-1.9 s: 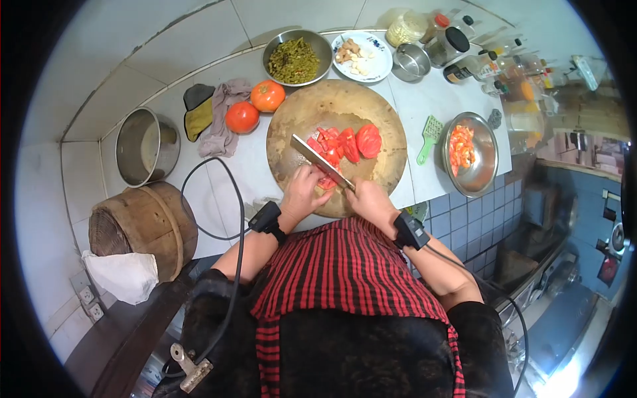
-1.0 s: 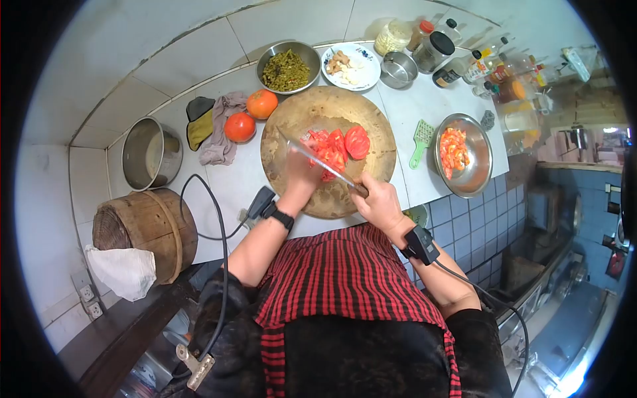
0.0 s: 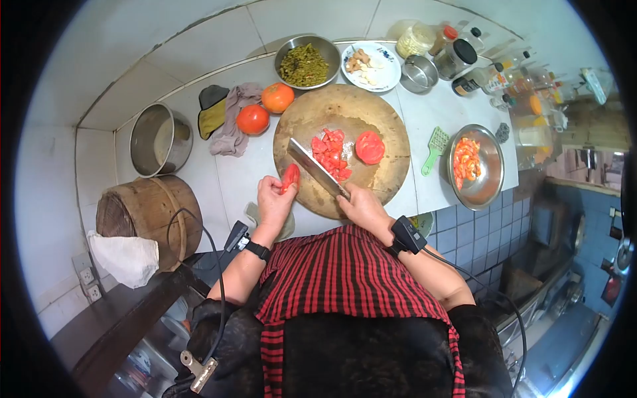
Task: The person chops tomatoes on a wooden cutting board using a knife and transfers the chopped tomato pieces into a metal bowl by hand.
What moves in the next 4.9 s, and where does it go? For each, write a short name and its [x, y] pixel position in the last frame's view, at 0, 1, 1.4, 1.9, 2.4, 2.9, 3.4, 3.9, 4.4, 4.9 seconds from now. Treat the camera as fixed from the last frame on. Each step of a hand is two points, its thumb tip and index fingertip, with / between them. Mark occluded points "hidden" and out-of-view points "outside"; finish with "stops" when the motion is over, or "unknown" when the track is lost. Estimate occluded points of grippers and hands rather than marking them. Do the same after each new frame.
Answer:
cleaver with wooden handle: [317, 167] [310, 161] [308, 142] [318, 170] [303, 157] [307, 160] [334, 137] [344, 163] [328, 161] [324, 141]
tomato wedge: [290, 177] [313, 174] [315, 176] [315, 175] [315, 174] [316, 174] [322, 165] [327, 164] [330, 167] [325, 163]
left hand: [293, 185]/[280, 186] [318, 177]/[310, 181] [315, 173]/[310, 179] [318, 177]/[311, 179] [315, 177]/[308, 177] [315, 176]/[308, 177] [310, 178]/[326, 155] [325, 177]/[319, 154] [321, 175]/[316, 168] [320, 174]/[315, 160]
right hand: [340, 197]/[346, 194] [335, 195]/[342, 191] [330, 174]/[337, 171] [345, 206]/[352, 200] [330, 190]/[337, 188] [333, 191]/[339, 188] [354, 177]/[363, 175] [360, 203]/[370, 204] [357, 197]/[365, 194] [347, 176]/[355, 174]

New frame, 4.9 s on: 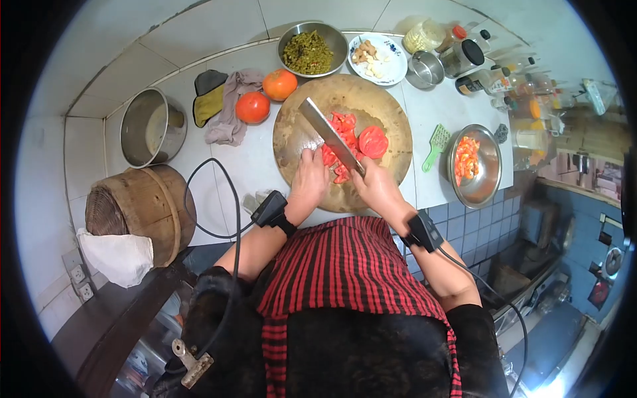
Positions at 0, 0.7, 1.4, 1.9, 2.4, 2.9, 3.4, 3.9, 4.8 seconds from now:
cleaver with wooden handle: [330, 134] [326, 128] [327, 123] [311, 150] [372, 124] [399, 123] [402, 128] [380, 172] [462, 183]
round peeled tomato piece: [373, 141] [373, 141] [373, 141] [373, 141] [373, 141] [383, 136] [371, 117] stops
pile of diced tomato: [340, 139] [340, 139] [340, 139] [340, 139] [354, 146] [360, 159] [360, 159] [354, 148] [458, 162]
tomato wedge: [329, 156] [329, 160] [326, 163] [320, 162] [341, 145] hidden hidden hidden hidden
left hand: [324, 167]/[319, 152] [322, 168]/[318, 153] [319, 170]/[316, 153] [317, 168]/[313, 165] [340, 148]/[340, 139] [382, 133]/[383, 112] [369, 126]/[361, 98] [351, 162]/[348, 130] [473, 182]/[481, 154]
right hand: [354, 172]/[361, 169] [349, 167]/[357, 165] [344, 162]/[351, 159] [336, 183]/[343, 180] [385, 172]/[392, 172] [408, 173]/[414, 170] [407, 177]/[413, 176] [375, 198]/[376, 206] [446, 207]/[445, 209]

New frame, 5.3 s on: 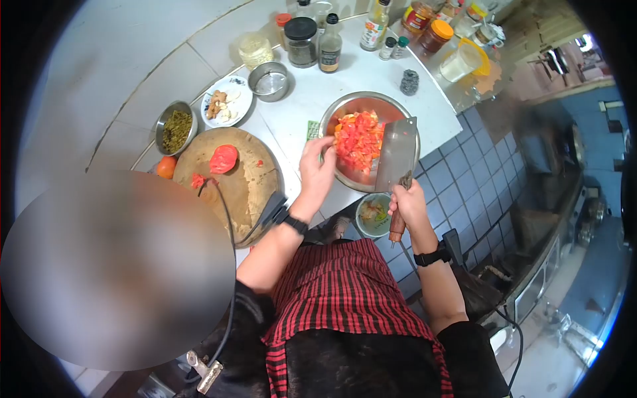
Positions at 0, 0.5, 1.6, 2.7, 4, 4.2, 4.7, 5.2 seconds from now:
cleaver with wooden handle: [398, 156] [294, 195] [271, 209] [218, 209] [374, 171] [300, 168] [209, 197] [209, 186]
round peeled tomato piece: [224, 159] [224, 159] [224, 159] [224, 159] [225, 158] [229, 160] [218, 200] [219, 204]
left hand: [332, 150]/[332, 141] [211, 178]/[203, 168] [257, 260]/[255, 256] [207, 203]/[191, 181] [232, 158]/[217, 149] [235, 164]/[222, 153] [216, 198]/[216, 192] [219, 202]/[214, 196]
right hand: [395, 186]/[396, 185] [306, 225]/[311, 229] [281, 237]/[288, 237] [221, 236]/[226, 240] [368, 215]/[371, 216] [306, 213]/[310, 214] [231, 224]/[239, 221] [224, 210]/[233, 208]

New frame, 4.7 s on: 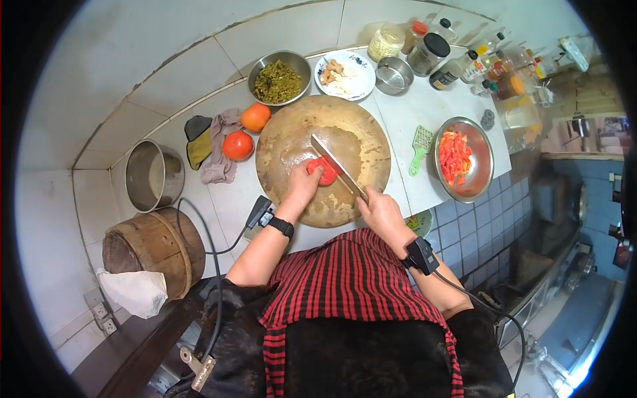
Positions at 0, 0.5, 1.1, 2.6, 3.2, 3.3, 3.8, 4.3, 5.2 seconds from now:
cleaver with wooden handle: [336, 165] [326, 153] [318, 154] [300, 155] [308, 173] [303, 169] [304, 175] [294, 172] [352, 150]
round peeled tomato piece: [322, 171] [321, 175] [320, 176] [315, 179] [317, 178] [317, 178] [317, 178] [317, 178] [334, 163]
left hand: [321, 169]/[316, 162] [320, 174]/[311, 165] [314, 174]/[306, 166] [313, 179]/[306, 173] [308, 181]/[301, 178] [311, 182]/[305, 179] [306, 185]/[299, 181] [302, 187]/[296, 183] [333, 180]/[327, 152]
right hand: [361, 200]/[368, 199] [344, 183]/[351, 184] [339, 184]/[346, 182] [326, 182]/[331, 179] [336, 202]/[344, 199] [329, 199]/[336, 194] [334, 204]/[341, 202] [322, 198]/[329, 196] [366, 188]/[371, 184]

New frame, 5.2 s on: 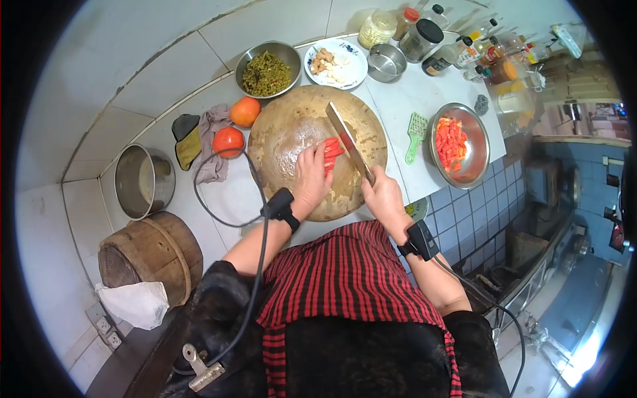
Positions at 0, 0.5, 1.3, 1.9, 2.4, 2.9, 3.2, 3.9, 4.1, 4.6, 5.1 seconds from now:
cleaver with wooden handle: [348, 141] [337, 139] [320, 130] [324, 137] [315, 142] [318, 155] [330, 166] [322, 169] [313, 158] [307, 169] [343, 137]
round peeled tomato piece: [329, 155] [330, 159] [328, 162] [329, 166] [331, 164] [331, 163] [330, 166] [330, 166] [328, 166] [331, 165] [330, 170]
left hand: [330, 173]/[322, 144] [327, 155]/[324, 145] [324, 156]/[319, 150] [320, 162]/[317, 160] [322, 169]/[318, 166] [326, 184]/[324, 180] [325, 191]/[322, 181] [322, 187]/[317, 180] [322, 190]/[317, 183] [319, 194]/[316, 188] [320, 152]/[322, 149]
right hand: [364, 179]/[370, 175] [356, 174]/[365, 173] [339, 163]/[348, 166] [343, 168]/[352, 166] [340, 174]/[348, 172] [341, 188]/[349, 185] [353, 199]/[360, 195] [345, 200]/[351, 197] [334, 188]/[340, 187] [333, 202]/[340, 202] [360, 184]/[360, 177]

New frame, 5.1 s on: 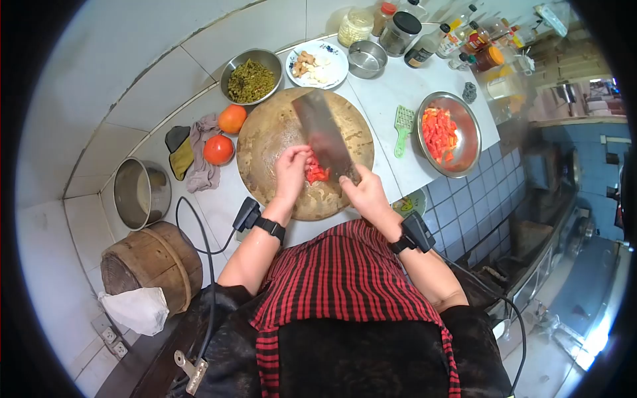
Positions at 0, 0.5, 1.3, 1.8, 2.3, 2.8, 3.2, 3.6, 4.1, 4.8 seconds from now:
cleaver with wooden handle: [323, 134] [367, 120] [285, 182] [283, 190] [329, 142] [310, 192] [373, 142] [335, 151] [394, 152] [492, 153]
round peeled tomato piece: [316, 168] [327, 157] [313, 164] [313, 164] [313, 164] [313, 164] [313, 164] [321, 155] [380, 138] [439, 134]
left hand: [305, 151]/[306, 149] [322, 151]/[322, 145] [288, 192]/[284, 192] [287, 196]/[283, 195] [328, 186]/[330, 181] [264, 145]/[295, 141] [299, 166]/[285, 158] [340, 171]/[308, 134] [404, 148]/[389, 115] [451, 128]/[453, 120]
right hand: [343, 179]/[344, 172] [375, 165]/[376, 159] [319, 200]/[323, 197] [321, 209]/[324, 205] [341, 182]/[342, 181] [359, 212]/[361, 198] [380, 166]/[382, 173] [354, 175]/[359, 178] [399, 180]/[401, 184] [493, 185]/[492, 184]

